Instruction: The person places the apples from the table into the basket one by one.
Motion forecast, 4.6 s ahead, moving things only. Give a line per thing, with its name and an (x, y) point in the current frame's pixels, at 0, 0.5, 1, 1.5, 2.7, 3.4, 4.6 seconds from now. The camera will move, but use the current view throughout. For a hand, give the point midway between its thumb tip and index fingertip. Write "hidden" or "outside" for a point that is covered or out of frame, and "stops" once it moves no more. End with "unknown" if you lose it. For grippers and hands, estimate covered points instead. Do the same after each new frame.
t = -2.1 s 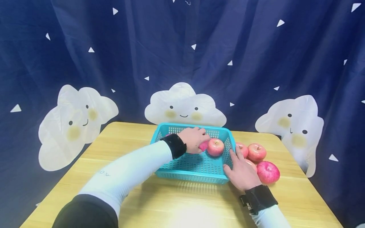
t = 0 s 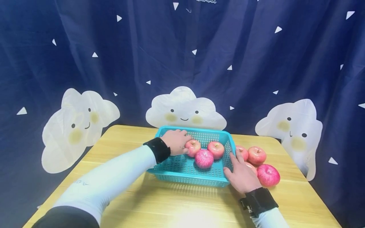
left hand: (189, 146) (165, 148) (163, 155) stops
right hand: (228, 160) (228, 160) (227, 160) (227, 159) (249, 166) (242, 171) (247, 167)

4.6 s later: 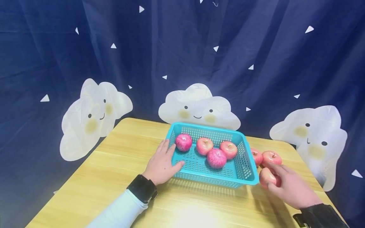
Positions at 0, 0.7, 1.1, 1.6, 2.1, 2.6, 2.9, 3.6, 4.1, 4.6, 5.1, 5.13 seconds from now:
pale red apple: (269, 178) (258, 158) (243, 162) (235, 166) (233, 168) (231, 170) stops
right hand: (263, 172) (253, 155) (238, 158) (231, 163) (228, 168) (226, 170) (226, 171) (233, 167) (252, 155) (251, 154) stops

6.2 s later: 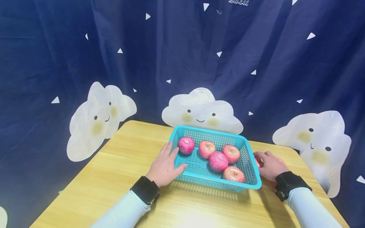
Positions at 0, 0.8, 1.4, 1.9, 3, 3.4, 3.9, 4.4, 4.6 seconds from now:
pale red apple: (259, 161) (267, 164) (254, 156) (233, 154) (210, 165) (209, 167) stops
right hand: (252, 163) (263, 162) (250, 153) (229, 154) (207, 167) (207, 171) stops

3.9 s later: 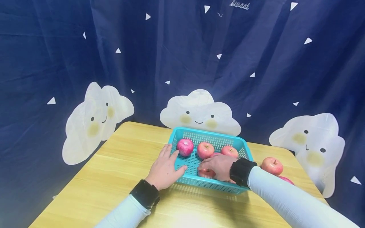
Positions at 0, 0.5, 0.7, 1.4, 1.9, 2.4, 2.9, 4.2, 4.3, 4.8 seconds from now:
dark pink apple: (286, 182) (286, 182) (286, 182) (286, 182) (286, 182) (286, 182) (289, 189) (284, 185) (283, 182) (272, 166)
right hand: (205, 173) (206, 173) (207, 173) (221, 155) (243, 152) (266, 163) (276, 181) (276, 180) (275, 178) (264, 162)

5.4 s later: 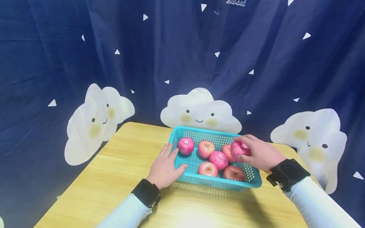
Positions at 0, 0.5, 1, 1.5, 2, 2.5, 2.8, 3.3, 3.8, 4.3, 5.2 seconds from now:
dark pink apple: (241, 151) (213, 152) (199, 152) (196, 154) (195, 156) stops
right hand: (235, 150) (207, 151) (194, 152) (192, 154) (191, 156) (190, 158) (190, 158) (199, 152) (223, 148) (252, 146) (271, 159)

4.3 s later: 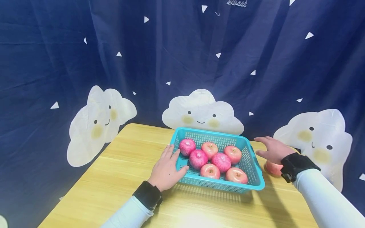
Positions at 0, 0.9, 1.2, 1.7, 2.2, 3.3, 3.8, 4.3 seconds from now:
pale red apple: (274, 168) (275, 166) (275, 165) (275, 165) (275, 165) (249, 148) (214, 151) (196, 156)
right hand: (255, 147) (274, 161) (274, 162) (274, 162) (275, 162) (245, 147) (210, 151) (193, 155)

